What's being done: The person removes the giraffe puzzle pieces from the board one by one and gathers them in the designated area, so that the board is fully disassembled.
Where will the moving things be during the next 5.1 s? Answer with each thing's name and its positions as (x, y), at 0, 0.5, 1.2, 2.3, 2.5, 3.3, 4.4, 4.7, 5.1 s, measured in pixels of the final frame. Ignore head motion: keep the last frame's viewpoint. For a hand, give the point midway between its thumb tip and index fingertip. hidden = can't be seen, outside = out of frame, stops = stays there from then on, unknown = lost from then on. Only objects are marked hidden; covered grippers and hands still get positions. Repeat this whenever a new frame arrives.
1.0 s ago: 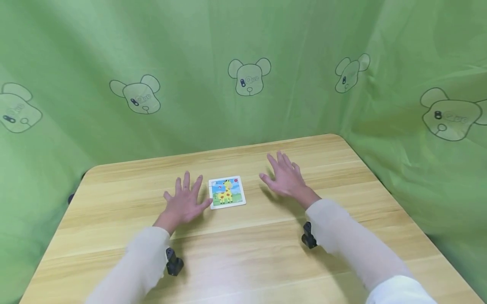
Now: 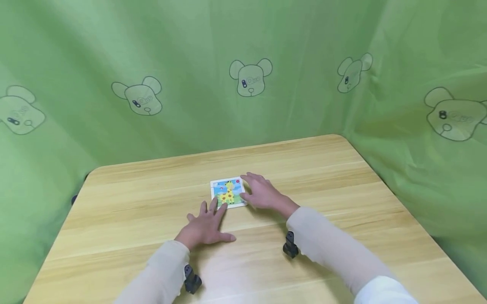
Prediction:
right hand: (253, 184) (242, 188) (232, 186) (233, 186) stops

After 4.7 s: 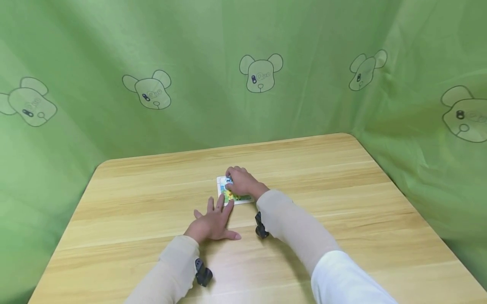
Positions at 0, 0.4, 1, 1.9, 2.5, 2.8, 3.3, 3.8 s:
blue sky and cloud puzzle piece: (227, 181) (227, 180) (227, 179) (228, 179) (239, 180) (247, 179) (259, 182) (270, 182)
right hand: (238, 180) (239, 179) (237, 178) (239, 178) (250, 179) (256, 179) (269, 181) (279, 183)

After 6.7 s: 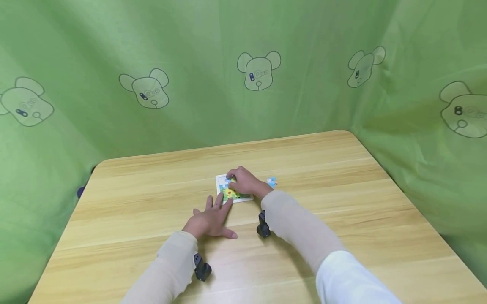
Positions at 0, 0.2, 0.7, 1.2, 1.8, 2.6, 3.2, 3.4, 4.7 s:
giraffe head puzzle piece: (231, 181) (231, 181) (231, 181) (231, 181) (232, 179) (233, 179) (233, 179) (233, 179) (244, 176)
right hand: (239, 181) (239, 182) (239, 181) (239, 182) (240, 178) (241, 179) (241, 178) (241, 178) (255, 174)

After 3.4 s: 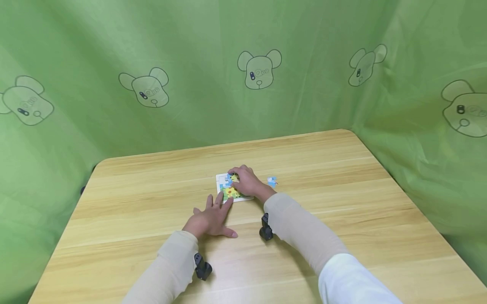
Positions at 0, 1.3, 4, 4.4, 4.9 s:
giraffe head puzzle piece: (234, 178) (244, 175) (287, 178) (287, 179) hidden
right hand: (242, 178) (255, 174) (294, 177) (295, 175) (290, 169)

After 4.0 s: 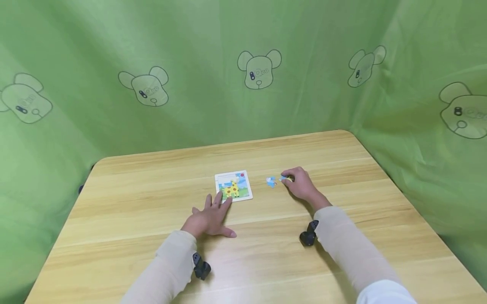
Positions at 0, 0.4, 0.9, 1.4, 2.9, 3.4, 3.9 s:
right hand: (293, 177) (294, 175) (289, 169) (274, 167) (249, 180) stops

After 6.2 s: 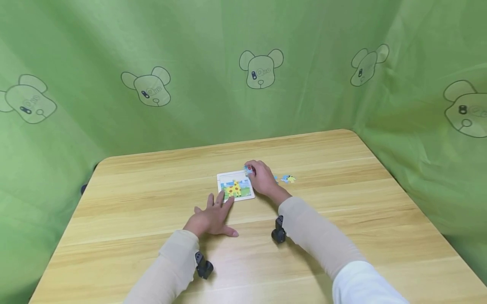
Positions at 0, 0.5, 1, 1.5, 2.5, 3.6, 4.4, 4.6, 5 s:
red sun puzzle piece: (249, 171) (262, 166) (282, 163) (297, 168) (302, 177) hidden (302, 178) stops
right hand: (259, 169) (272, 165) (292, 162) (308, 165) (311, 175) (309, 168) (276, 170) (269, 172) (254, 173)

